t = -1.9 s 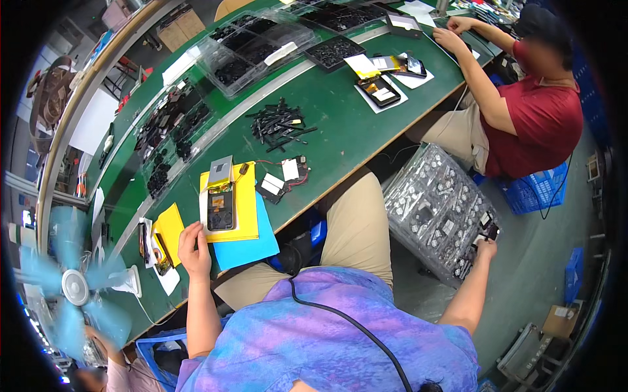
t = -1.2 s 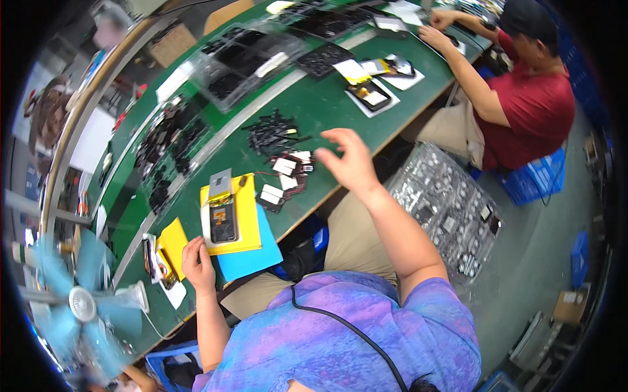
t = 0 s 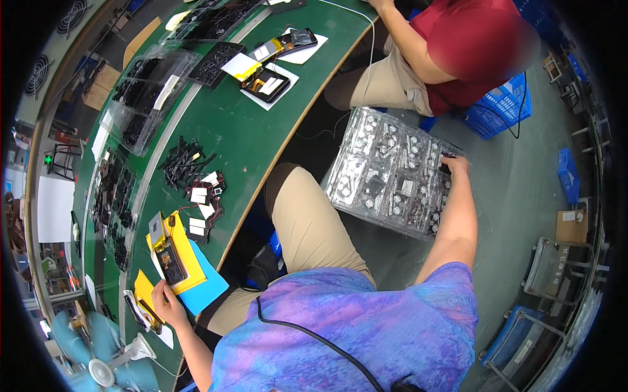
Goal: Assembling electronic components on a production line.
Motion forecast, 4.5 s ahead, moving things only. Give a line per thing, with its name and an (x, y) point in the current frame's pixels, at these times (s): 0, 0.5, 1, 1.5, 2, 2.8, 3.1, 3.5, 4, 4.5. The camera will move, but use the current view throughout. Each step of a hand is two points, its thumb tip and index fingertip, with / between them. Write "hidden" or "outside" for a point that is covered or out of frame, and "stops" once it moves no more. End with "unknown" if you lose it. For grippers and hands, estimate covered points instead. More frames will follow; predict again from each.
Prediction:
black speaker module with white label and wires: (449, 157) (431, 115) (221, 121) (203, 143) (163, 274) (166, 274) (164, 280) (177, 279) (157, 279) (165, 280)
black speaker module with white label and wires: hidden (415, 117) (213, 127) (192, 143) stops
left hand: (164, 286)/(162, 281) (168, 285)/(167, 281) (169, 288)/(166, 284) (166, 292)/(162, 287) (162, 283)/(155, 255) (159, 287)/(157, 263) (173, 289)/(150, 267) (180, 283)/(162, 259) (150, 325)/(150, 267) (160, 279)/(157, 273)
right hand: (439, 161)/(451, 159) (422, 115)/(429, 108) (208, 114)/(210, 109) (193, 123)/(194, 133) (175, 269)/(160, 273) (191, 278)/(181, 284) (176, 284)/(167, 280) (177, 276)/(167, 275) (169, 274)/(164, 269) (174, 272)/(167, 265)

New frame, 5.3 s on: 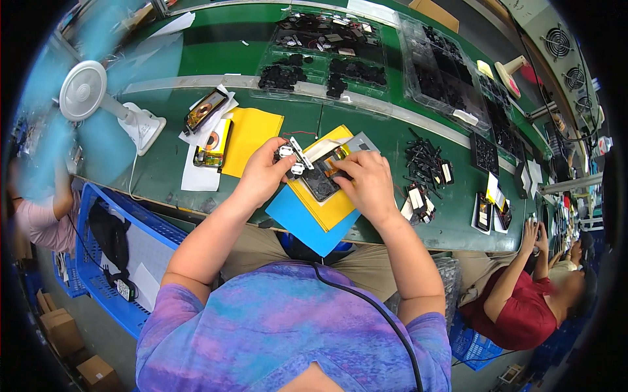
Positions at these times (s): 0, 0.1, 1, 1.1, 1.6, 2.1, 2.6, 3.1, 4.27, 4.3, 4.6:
open black handheld device with silver battery flap: (326, 176) (325, 175) (322, 178) (321, 179) (320, 181) (320, 182) (321, 182) (322, 184) (332, 183) (332, 182) (337, 189)
black speaker module with white label and wires: (292, 159) (296, 159) (309, 154) (309, 155) (309, 156) (310, 158) (311, 159) (312, 159) (315, 158) (314, 160) (330, 179)
blue sheet: (312, 221) (312, 221) (322, 219) (328, 220) stops
left hand: (294, 157)/(293, 147) (296, 158)/(295, 146) (309, 156)/(308, 139) (309, 157)/(309, 139) (310, 158)/(310, 140) (311, 162)/(311, 143) (310, 162)/(309, 144) (312, 161)/(311, 144) (316, 167)/(319, 147) (314, 166)/(319, 144) (322, 185)/(336, 154)
right hand: (339, 177)/(339, 167) (337, 176)/(334, 167) (328, 162)/(329, 161) (327, 162)/(329, 162) (327, 163)/(329, 165) (327, 164)/(330, 165) (326, 164)/(329, 166) (327, 165)/(330, 166) (329, 165)/(336, 157) (330, 164)/(339, 155) (329, 181)/(337, 173)

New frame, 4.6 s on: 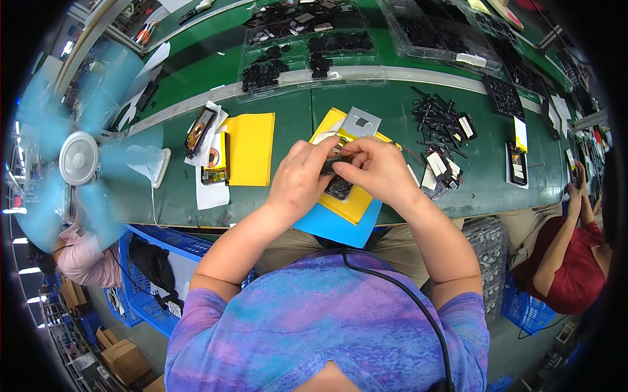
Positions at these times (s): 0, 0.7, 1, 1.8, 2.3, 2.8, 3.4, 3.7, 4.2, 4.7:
black speaker module with white label and wires: (336, 165) (339, 180) (342, 185) (346, 189) (345, 191) (350, 191) stops
blue sheet: (337, 220) (335, 221) (343, 222) (350, 225) (351, 225) (351, 225) (355, 226) (361, 226) stops
left hand: (330, 173)/(333, 137) (326, 203)/(332, 153) (334, 204)/(330, 156) (337, 205)/(328, 178) (337, 205)/(338, 186) (338, 207)/(338, 192) (342, 208)/(343, 196) stops
right hand: (333, 168)/(344, 156) (362, 198)/(363, 173) (360, 202)/(360, 178) (363, 204)/(361, 183) (360, 204)/(360, 185) (370, 174)/(374, 171) (363, 211)/(359, 193) (365, 201)/(363, 195) (368, 202)/(365, 197) (368, 198)/(371, 190)

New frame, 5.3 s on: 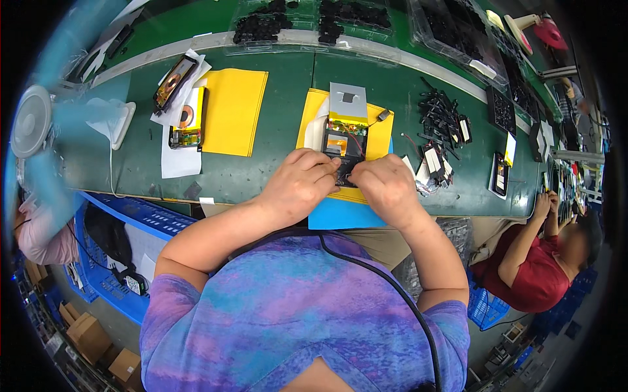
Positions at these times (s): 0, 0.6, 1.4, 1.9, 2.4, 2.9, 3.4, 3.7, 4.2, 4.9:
right hand: (359, 183)/(359, 181) (349, 184)/(350, 173) (357, 185)/(355, 180) (367, 173)/(369, 169) (520, 166)/(521, 171) (523, 170)/(525, 170) (380, 176)/(379, 162) (359, 183)/(356, 178) (358, 186)/(359, 182) (357, 188)/(357, 183)

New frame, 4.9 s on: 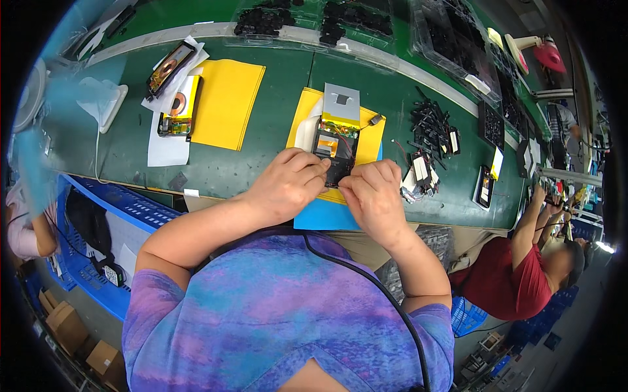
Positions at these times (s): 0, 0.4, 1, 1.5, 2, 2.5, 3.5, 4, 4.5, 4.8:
open black handheld device with silver battery flap: (335, 155) (333, 155) (336, 153) (340, 153) (337, 134) (338, 137) (498, 170) (489, 175) (496, 173) (497, 171)
black speaker module with white label and wires: (334, 171) (333, 171) (337, 170) (346, 171) (340, 148) (341, 155) (495, 180) (486, 183) (493, 182) (495, 180)
white paper slip: (306, 132) (306, 132) (306, 132) (306, 132) (318, 172) (332, 179) (486, 184) (478, 182) (484, 178) (485, 178)
left hand: (318, 193)/(323, 177) (318, 193)/(321, 177) (320, 190)/(328, 174) (322, 184)/(331, 172) (318, 160)/(326, 148) (320, 172)/(330, 162) (324, 185)/(346, 161) (318, 183)/(338, 161) (319, 185)/(337, 166) (315, 184)/(333, 166)
right hand: (344, 190)/(345, 185) (342, 197)/(342, 186) (346, 191)/(344, 184) (356, 171)/(358, 165) (339, 164)/(345, 161) (334, 146)/(351, 136) (494, 177)/(503, 171) (482, 185)/(489, 180) (472, 181)/(493, 174) (479, 177)/(501, 175)

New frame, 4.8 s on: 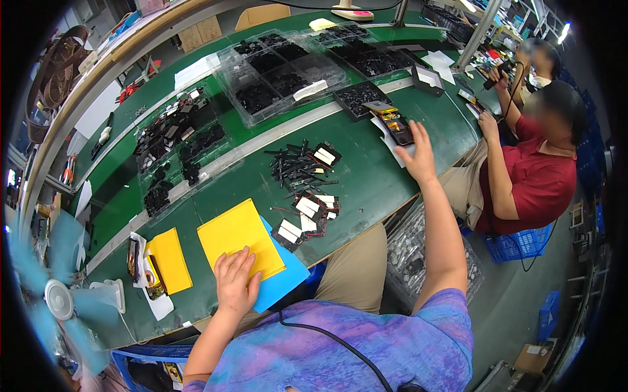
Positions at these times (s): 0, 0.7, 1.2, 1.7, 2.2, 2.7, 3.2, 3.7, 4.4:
open black device with yellow battery and copper coil: (132, 258) (132, 258) (132, 258) (132, 258) (132, 258) (132, 253) (131, 239) (241, 267) (196, 215)
white paper slip: (394, 145) (408, 149) stops
white paper slip: (140, 259) (140, 259) (140, 259) (140, 259) (140, 259) (143, 249) (141, 229) (259, 281) (220, 227)
left hand: (256, 275)/(252, 257) (254, 274)/(253, 259) (254, 278)/(256, 263) (255, 278)/(255, 266) (247, 286)/(244, 277) (154, 254)/(127, 254) (144, 249)/(127, 230) (241, 272)/(245, 245) (203, 229)/(207, 217)
right hand: (399, 146)/(413, 122) (419, 122)/(423, 123) (447, 113)/(453, 117) (459, 116)/(459, 122) (403, 205)/(405, 211) (251, 299)/(247, 298) (266, 295)/(264, 294) (274, 273)/(257, 263) (210, 206)/(206, 198)

